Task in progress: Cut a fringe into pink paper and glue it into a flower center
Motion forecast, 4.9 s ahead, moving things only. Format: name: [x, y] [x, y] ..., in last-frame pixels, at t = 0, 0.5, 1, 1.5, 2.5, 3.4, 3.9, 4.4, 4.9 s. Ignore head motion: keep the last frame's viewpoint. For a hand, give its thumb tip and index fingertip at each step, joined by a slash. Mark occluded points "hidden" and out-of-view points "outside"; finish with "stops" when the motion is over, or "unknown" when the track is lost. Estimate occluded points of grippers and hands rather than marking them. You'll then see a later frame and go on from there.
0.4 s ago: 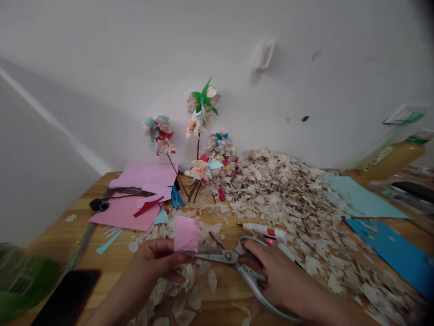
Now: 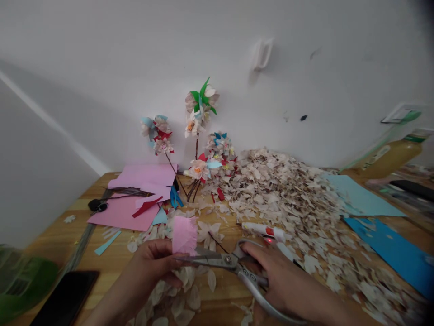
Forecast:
right hand: [248, 318]/[240, 263] [252, 314]/[243, 270] [252, 312]/[245, 272] [252, 310]/[246, 272] [249, 317]/[248, 272] [248, 308]/[252, 273] [247, 304]/[252, 272] [254, 309]/[243, 261] [254, 311]/[245, 268]

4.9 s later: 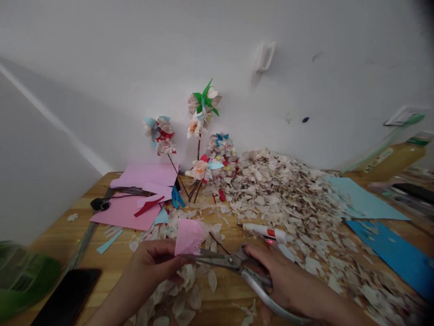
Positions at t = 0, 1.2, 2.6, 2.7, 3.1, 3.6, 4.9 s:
right hand: [255, 312]/[246, 268] [253, 312]/[248, 272] [252, 316]/[246, 270] [251, 316]/[247, 272] [252, 311]/[248, 271] [255, 320]/[249, 274] [255, 322]/[256, 279]

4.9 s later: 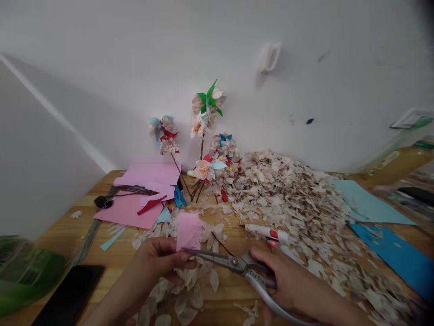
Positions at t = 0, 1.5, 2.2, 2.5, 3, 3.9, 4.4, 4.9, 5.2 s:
small pink paper piece: [189, 232] [195, 279] [195, 277] [195, 280] [216, 302] [291, 271] [286, 283] [264, 294] outside
silver scissors: [242, 265] [330, 258] [302, 252] [305, 257] [315, 265] stops
left hand: [198, 253]/[193, 256] [200, 309]/[196, 306] [201, 302]/[198, 301] [200, 305]/[197, 306] outside outside/[273, 323] outside outside [213, 319]/[218, 308]
right hand: [258, 322]/[258, 280] [346, 276]/[349, 276] [324, 270]/[320, 258] [337, 276]/[336, 270] [216, 323]/[221, 272] [289, 271]/[287, 246] [280, 281]/[281, 255] [262, 297]/[258, 270] outside/[227, 304]

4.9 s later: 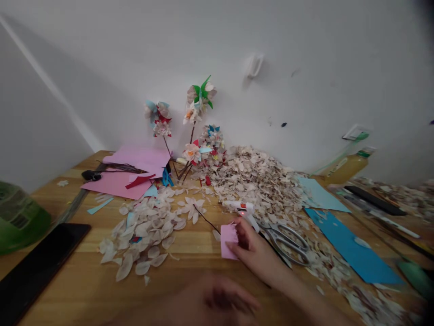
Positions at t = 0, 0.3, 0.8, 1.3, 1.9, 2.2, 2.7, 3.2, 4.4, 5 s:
small pink paper piece: [229, 242] [202, 271] [206, 264] [203, 250] [201, 247] [201, 245] [200, 239] [200, 242] [197, 247] [196, 247]
left hand: [242, 294]/[249, 291] [187, 256]/[192, 249] [198, 289]/[208, 266] [203, 270]/[211, 270] [197, 257]/[198, 260] [197, 259]/[199, 260] [194, 249]/[193, 248] [194, 253]/[195, 251] [183, 255]/[190, 247] [185, 255]/[190, 245]
right hand: [227, 244]/[227, 226] [207, 272]/[199, 253] [198, 259]/[201, 243] [196, 252]/[200, 245] [203, 248]/[207, 239] [203, 245]/[207, 238] [214, 245]/[214, 230] [213, 260]/[200, 242] [211, 262]/[198, 242] [221, 236]/[217, 232]

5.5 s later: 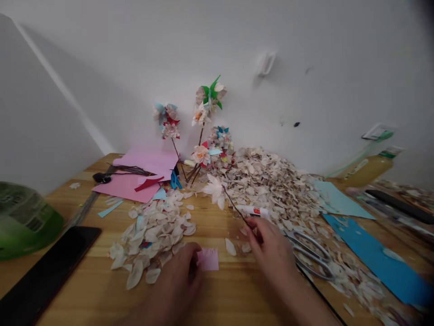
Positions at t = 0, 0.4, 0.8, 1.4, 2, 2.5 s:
white petal flower with pink center on a stem: [218, 189] [220, 154] [221, 130] [209, 93] [197, 144] [227, 138]
left hand: [195, 267]/[202, 256] [196, 266]/[202, 255] [195, 268]/[203, 258] [190, 204]/[186, 192] [169, 138]/[168, 137] [120, 126]/[119, 132]
right hand: [248, 227]/[244, 225] [237, 197]/[236, 195] [236, 177]/[237, 175] [229, 148]/[230, 146] [222, 189]/[223, 186] [235, 180]/[235, 180]

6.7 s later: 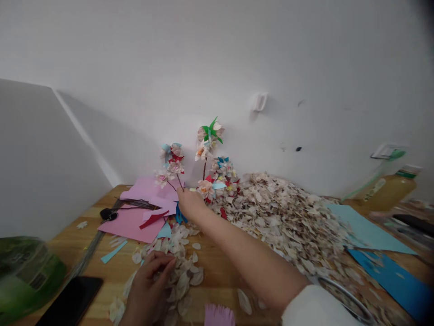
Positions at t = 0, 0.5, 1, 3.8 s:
left hand: [175, 260]/[176, 262] [179, 268]/[175, 272] [211, 271]/[214, 260] [166, 270]/[173, 256]
right hand: [178, 201]/[179, 194] [265, 241]/[261, 239] [319, 293]/[319, 291] [215, 240]/[215, 233]

